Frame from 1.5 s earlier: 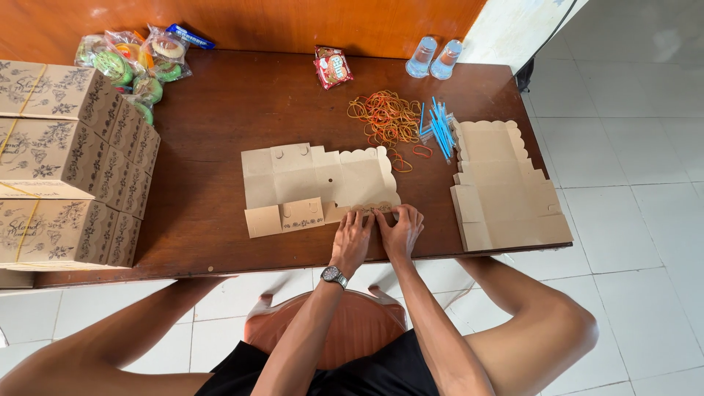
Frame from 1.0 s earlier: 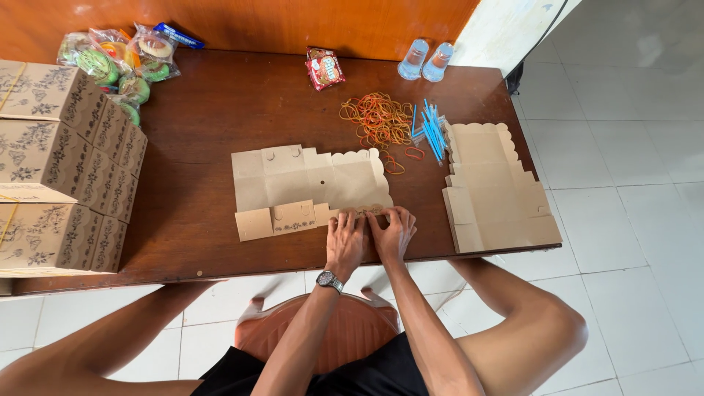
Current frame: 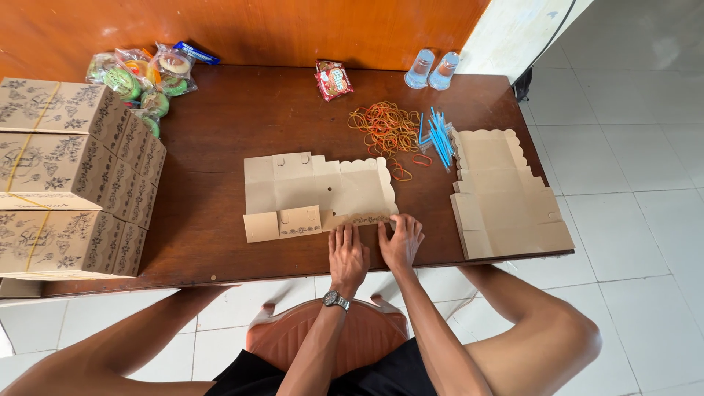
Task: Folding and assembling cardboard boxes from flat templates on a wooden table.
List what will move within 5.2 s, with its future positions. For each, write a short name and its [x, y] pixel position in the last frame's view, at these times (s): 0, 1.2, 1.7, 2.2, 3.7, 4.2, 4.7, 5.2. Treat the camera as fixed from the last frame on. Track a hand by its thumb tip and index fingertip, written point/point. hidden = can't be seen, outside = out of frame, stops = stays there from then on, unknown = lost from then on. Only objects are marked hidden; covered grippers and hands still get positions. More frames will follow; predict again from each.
flat brown cardboard box template: [319, 195] [283, 192] [283, 192] [283, 192] [309, 182] [313, 185] [307, 186] [300, 192]
left hand: [360, 247]/[355, 227] [326, 239]/[308, 236] [326, 240]/[308, 235] [326, 240]/[308, 237] [309, 250]/[310, 233] [336, 258]/[338, 242] [331, 264]/[314, 244] [299, 275]/[292, 263]
right hand: [381, 223]/[390, 222] [351, 238]/[353, 234] [346, 240]/[348, 238] [343, 239]/[349, 237] [359, 239]/[356, 230] [339, 259]/[340, 250] [340, 255]/[332, 239] [339, 245]/[335, 231]

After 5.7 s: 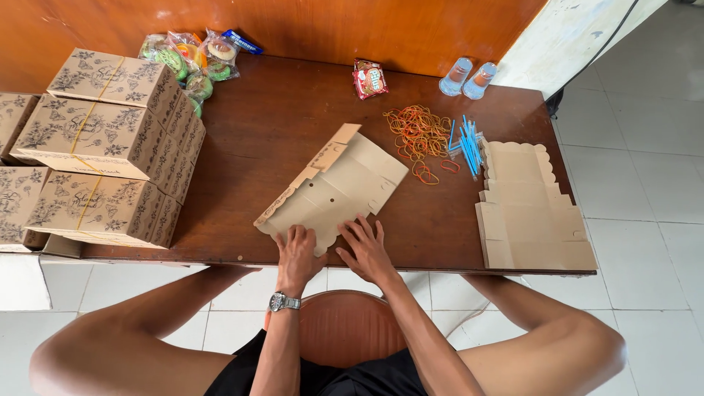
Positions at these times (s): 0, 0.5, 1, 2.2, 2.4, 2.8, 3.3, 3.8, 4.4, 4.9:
flat brown cardboard box template: [332, 190] [362, 217] stops
left hand: [326, 258]/[312, 249] [308, 249]/[310, 236] [297, 249]/[296, 232] [297, 235]/[294, 232] [293, 235]/[293, 233] [298, 236]/[294, 232] [300, 247]/[293, 233] [311, 237]/[295, 232] [312, 236]/[314, 233] [332, 239]/[314, 232]
right hand: [336, 249]/[339, 227] [336, 253]/[338, 239] [340, 250]/[339, 236] [334, 248]/[343, 238] [335, 248]/[344, 238] [333, 247]/[343, 239] [334, 245]/[344, 238] [341, 242]/[346, 223] [339, 244]/[338, 242] [341, 243]/[338, 239]

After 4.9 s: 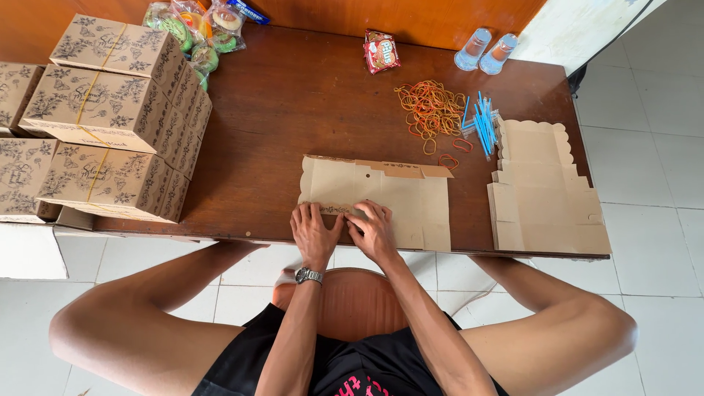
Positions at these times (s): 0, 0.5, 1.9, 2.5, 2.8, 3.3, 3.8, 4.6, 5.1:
left hand: [340, 217]/[321, 210] [320, 217]/[312, 203] [345, 219]/[348, 216] [347, 232]/[357, 216] [358, 224]/[357, 212] [363, 217]/[355, 210] [360, 217]/[351, 206] [352, 216]/[350, 204] [352, 216]/[351, 207]
right hand: [349, 222]/[346, 218] [350, 222]/[346, 218] [396, 209]/[392, 205] [401, 209]/[398, 206] [390, 208]/[396, 205] [373, 215]/[393, 205] [373, 214]/[392, 205] [367, 215]/[392, 203] [381, 218]/[391, 204]

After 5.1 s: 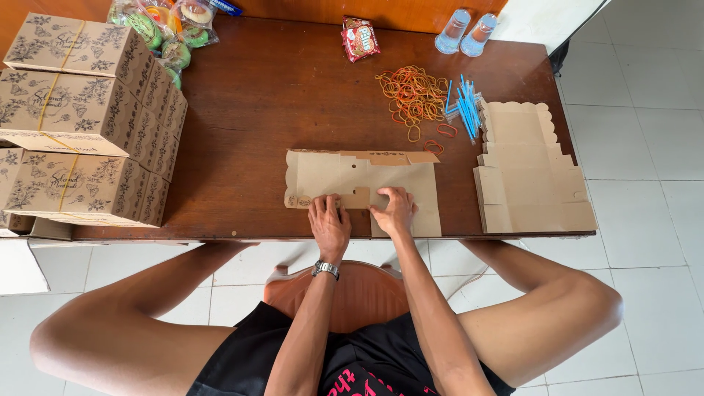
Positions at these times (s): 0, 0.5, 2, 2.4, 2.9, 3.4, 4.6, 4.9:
flat brown cardboard box template: [362, 184] [357, 183] [331, 179] stops
right hand: [370, 209]/[379, 194] [396, 197]/[393, 187] [387, 199]/[382, 197] [373, 204]/[380, 196] [360, 207]/[376, 200] [359, 209]/[376, 196] [375, 206]/[381, 194] [378, 206]/[381, 195]

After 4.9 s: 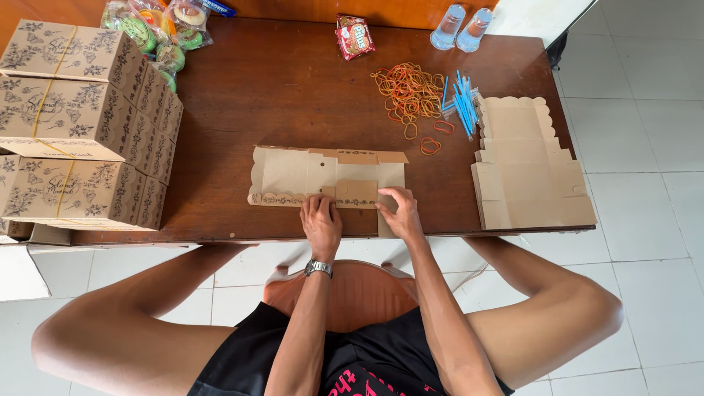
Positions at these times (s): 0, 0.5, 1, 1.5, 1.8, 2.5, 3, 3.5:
flat brown cardboard box template: [328, 178] [327, 180] [306, 179] [307, 179] [303, 180] stops
left hand: [331, 208]/[335, 203] [372, 225]/[375, 211] [352, 230]/[359, 222] [349, 227]/[356, 220] [348, 226]/[361, 206] [353, 230]/[356, 207] [352, 222]/[359, 199] [353, 220]/[357, 198]
right hand: [376, 204]/[378, 193] [392, 200]/[384, 191] [400, 199]/[393, 191] [399, 204]/[389, 191] [398, 202]/[390, 191] [380, 195]/[391, 201] [378, 194]/[385, 201] [364, 194]/[384, 199]

